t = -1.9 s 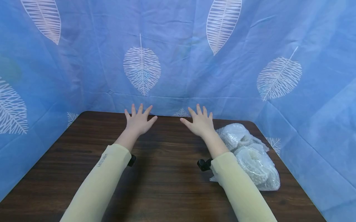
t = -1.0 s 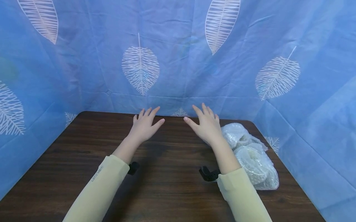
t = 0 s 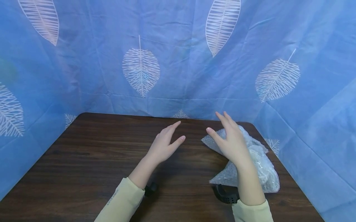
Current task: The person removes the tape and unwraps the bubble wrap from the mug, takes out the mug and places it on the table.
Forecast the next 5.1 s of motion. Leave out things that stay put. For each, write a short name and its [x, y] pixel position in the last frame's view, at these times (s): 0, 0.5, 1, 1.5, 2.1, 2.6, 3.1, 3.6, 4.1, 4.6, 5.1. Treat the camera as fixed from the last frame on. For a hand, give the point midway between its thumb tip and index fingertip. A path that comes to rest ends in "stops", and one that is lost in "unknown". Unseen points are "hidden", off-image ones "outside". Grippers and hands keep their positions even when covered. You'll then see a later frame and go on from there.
clear bubble wrap sheet: [261, 170] [261, 170] [261, 170] [261, 170] [261, 170] [261, 170] [250, 168] stops
left hand: [187, 128] [195, 133] unknown
right hand: [216, 120] [234, 126] [250, 129] [259, 135] [268, 144] [269, 149] [267, 152] [267, 155] [265, 155] [263, 156] [261, 156]

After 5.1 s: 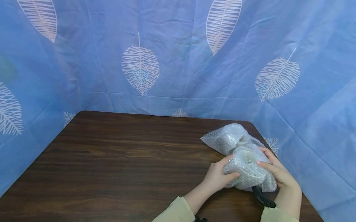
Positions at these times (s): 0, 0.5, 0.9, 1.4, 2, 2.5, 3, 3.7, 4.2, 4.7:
clear bubble wrap sheet: [249, 168] [249, 168] [250, 167] [249, 163] [244, 158] [240, 155] [235, 153] [219, 148] [205, 147] [193, 146]
left hand: [242, 163] [241, 163] [242, 162] [241, 158] [234, 152] [230, 150] [226, 147] [209, 143] [196, 142] [185, 140]
right hand: [260, 155] [258, 154] [260, 152] [260, 149] [255, 143] [251, 141] [247, 138] [231, 132] [217, 131] [207, 130]

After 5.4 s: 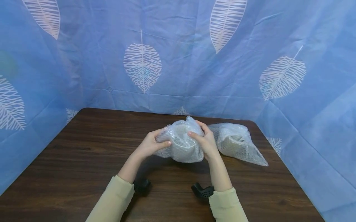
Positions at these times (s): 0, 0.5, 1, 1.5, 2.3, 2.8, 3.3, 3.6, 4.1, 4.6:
clear bubble wrap sheet: [182, 141] [177, 140] [177, 141] stops
left hand: [175, 135] [170, 135] [169, 136] [169, 136] [168, 129] [173, 129] stops
right hand: [195, 126] [189, 126] [188, 128] [191, 127] [188, 127] [184, 136] [183, 138] [182, 140] stops

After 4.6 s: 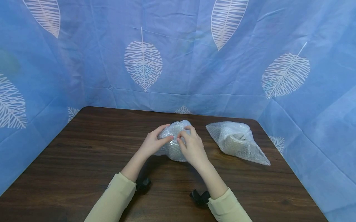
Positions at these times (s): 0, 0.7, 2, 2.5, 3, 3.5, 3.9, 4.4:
clear bubble wrap sheet: [175, 141] [175, 141] [179, 142] [180, 142] stops
right hand: [181, 140] [182, 141] [195, 122] [199, 123] [201, 125] [206, 127] [203, 135] [197, 139]

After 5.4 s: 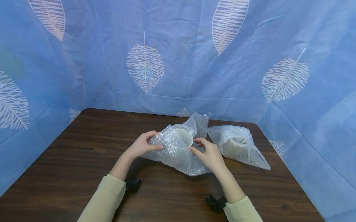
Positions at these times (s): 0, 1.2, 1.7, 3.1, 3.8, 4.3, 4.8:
clear bubble wrap sheet: [178, 149] [179, 152] [178, 155] [175, 157] [174, 160] [175, 159] [176, 157]
left hand: [167, 143] [165, 139] [160, 133] [153, 147] [152, 157] [152, 154] [154, 151]
right hand: [195, 144] [201, 160] [200, 160] [202, 169] stops

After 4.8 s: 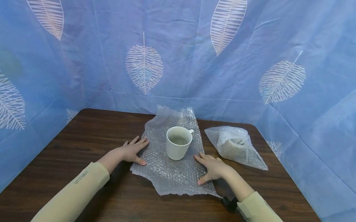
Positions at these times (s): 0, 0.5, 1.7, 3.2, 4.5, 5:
left hand: [152, 152] [153, 158] [151, 164] [170, 136] [178, 139] [179, 138]

